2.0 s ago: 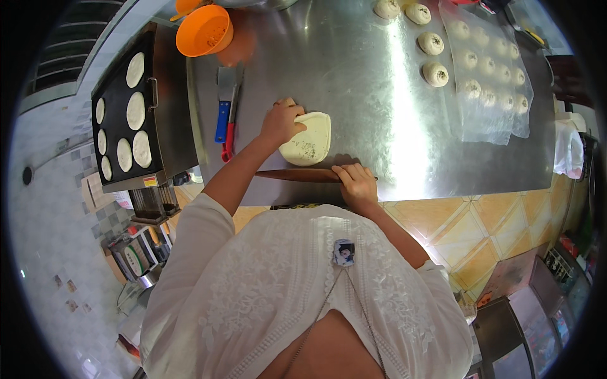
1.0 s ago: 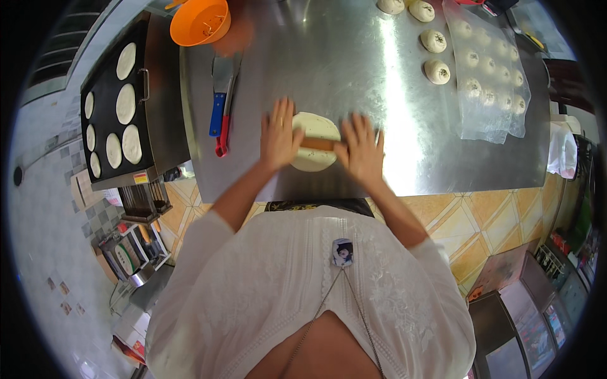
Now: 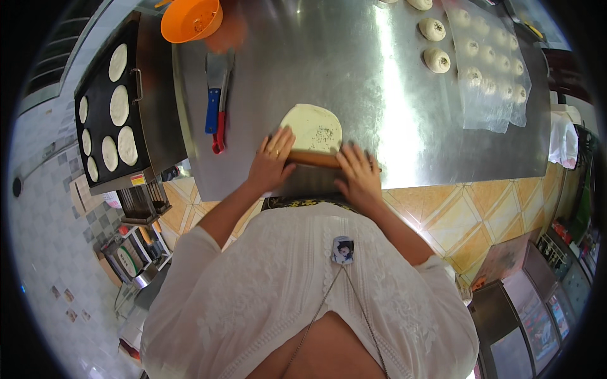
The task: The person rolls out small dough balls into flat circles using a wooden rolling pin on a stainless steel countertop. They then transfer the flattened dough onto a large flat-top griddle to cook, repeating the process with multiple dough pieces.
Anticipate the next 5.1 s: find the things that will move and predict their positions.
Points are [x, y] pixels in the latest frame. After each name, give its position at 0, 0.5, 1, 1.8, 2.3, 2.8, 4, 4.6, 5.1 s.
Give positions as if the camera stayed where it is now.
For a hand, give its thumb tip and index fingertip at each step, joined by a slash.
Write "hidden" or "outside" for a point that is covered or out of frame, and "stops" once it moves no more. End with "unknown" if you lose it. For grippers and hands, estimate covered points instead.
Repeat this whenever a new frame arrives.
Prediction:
wooden rolling pin: [319, 159] [320, 161] [360, 94] [354, 90] stops
seasoned dough round: [311, 131] [309, 129] [317, 138] [222, 148] [145, 116] [125, 99] stops
pale round flatbread: [120, 105] [120, 105] [120, 105] [120, 105] [124, 101] [110, 112] [105, 116] stops
left hand: [296, 154]/[293, 125] [277, 155]/[272, 129] [303, 131]/[298, 124] [200, 141]/[202, 140] [132, 97]/[125, 84] [119, 106]/[114, 95] [126, 107]/[125, 99] [127, 104]/[126, 93] [121, 105]/[121, 97]
right hand: [337, 175]/[342, 145] [349, 163]/[340, 146] [362, 117]/[359, 95] [219, 119]/[214, 128] [133, 96]/[140, 98] [128, 99]/[121, 85] [147, 105]/[143, 96] [144, 108]/[143, 94] [145, 105]/[142, 91]

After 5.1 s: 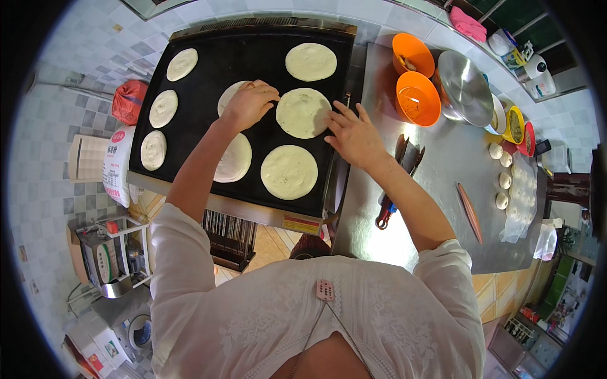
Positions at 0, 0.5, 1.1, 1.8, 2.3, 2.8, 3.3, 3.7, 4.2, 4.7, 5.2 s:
wooden rolling pin: [469, 212] [469, 212] [469, 212] [469, 212] [469, 209] [475, 229] [476, 224] [473, 218] [452, 220] [455, 209] [455, 249]
seasoned dough piece: [502, 201] [502, 201] [502, 201] [502, 201] [502, 201] [495, 198] [441, 217] [442, 219] [443, 221] [444, 216] [441, 220]
left hand: [269, 108]/[277, 99] [236, 115]/[237, 90] [262, 121]/[265, 97] [235, 138]/[243, 126] [379, 181]/[396, 170] [488, 201]/[498, 193] [431, 224]/[438, 207] [444, 218]/[444, 197] [435, 199]/[433, 178] [443, 182]/[441, 159] [443, 211]/[435, 205]
right hand: [328, 141]/[328, 121] [365, 155]/[367, 141] [339, 158]/[340, 137] [377, 200]/[378, 185] [454, 220]/[471, 206] [461, 227]/[469, 217] [464, 223]/[471, 212] [464, 219]/[472, 209] [447, 210]/[458, 195] [458, 190]/[471, 180] [448, 253]/[451, 242]

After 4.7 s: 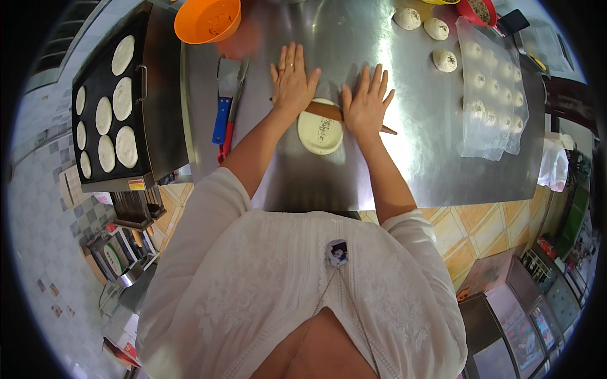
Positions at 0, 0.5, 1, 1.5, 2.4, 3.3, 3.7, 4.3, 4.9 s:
wooden rolling pin: [333, 114] [336, 180] [326, 128] [323, 135] [322, 135] [323, 173] [325, 185] [316, 147] [317, 132]
seasoned dough piece: [321, 127] [321, 134] [314, 138] [315, 136] [309, 142] [311, 135] [304, 145] stops
left hand: [317, 83]/[300, 55] [327, 120]/[317, 115] [303, 89]/[284, 65] [302, 107]/[287, 81] [298, 97]/[280, 75] [310, 123]/[300, 115] [284, 145]/[274, 140] [294, 115]/[279, 88] [293, 86]/[280, 61]
right hand: [344, 87]/[368, 68] [346, 179]/[340, 162] [337, 103]/[357, 82] [332, 126]/[351, 102] [335, 115]/[352, 92] [346, 171]/[343, 160] [347, 187]/[343, 169] [329, 139]/[343, 116] [335, 112]/[359, 95]

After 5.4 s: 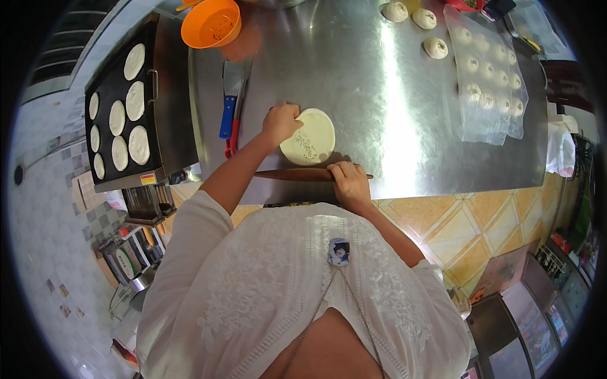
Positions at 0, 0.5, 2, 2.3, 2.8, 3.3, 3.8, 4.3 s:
wooden rolling pin: [312, 175] [326, 166] [331, 117] [327, 168] [359, 108] [358, 101] stops
seasoned dough piece: [307, 136] [313, 142] [315, 140] [317, 137] [321, 143] [283, 150] [178, 95] [149, 54]
pale round flatbread: [135, 62] [135, 62] [135, 62] [135, 62] [135, 62] [135, 62] [146, 55] [125, 73]
left hand: [301, 124]/[294, 115] [284, 141]/[278, 127] [301, 82]/[284, 62] [295, 165]/[288, 138] [307, 139]/[305, 133] [261, 138]/[260, 131] [155, 49]/[149, 38] [133, 67]/[128, 58]
right hand: [335, 177]/[330, 168] [349, 174]/[346, 159] [349, 90]/[366, 71] [352, 176]/[348, 160] [352, 130]/[348, 107] [289, 130]/[279, 124] [169, 68]/[174, 74] [149, 58]/[143, 42]

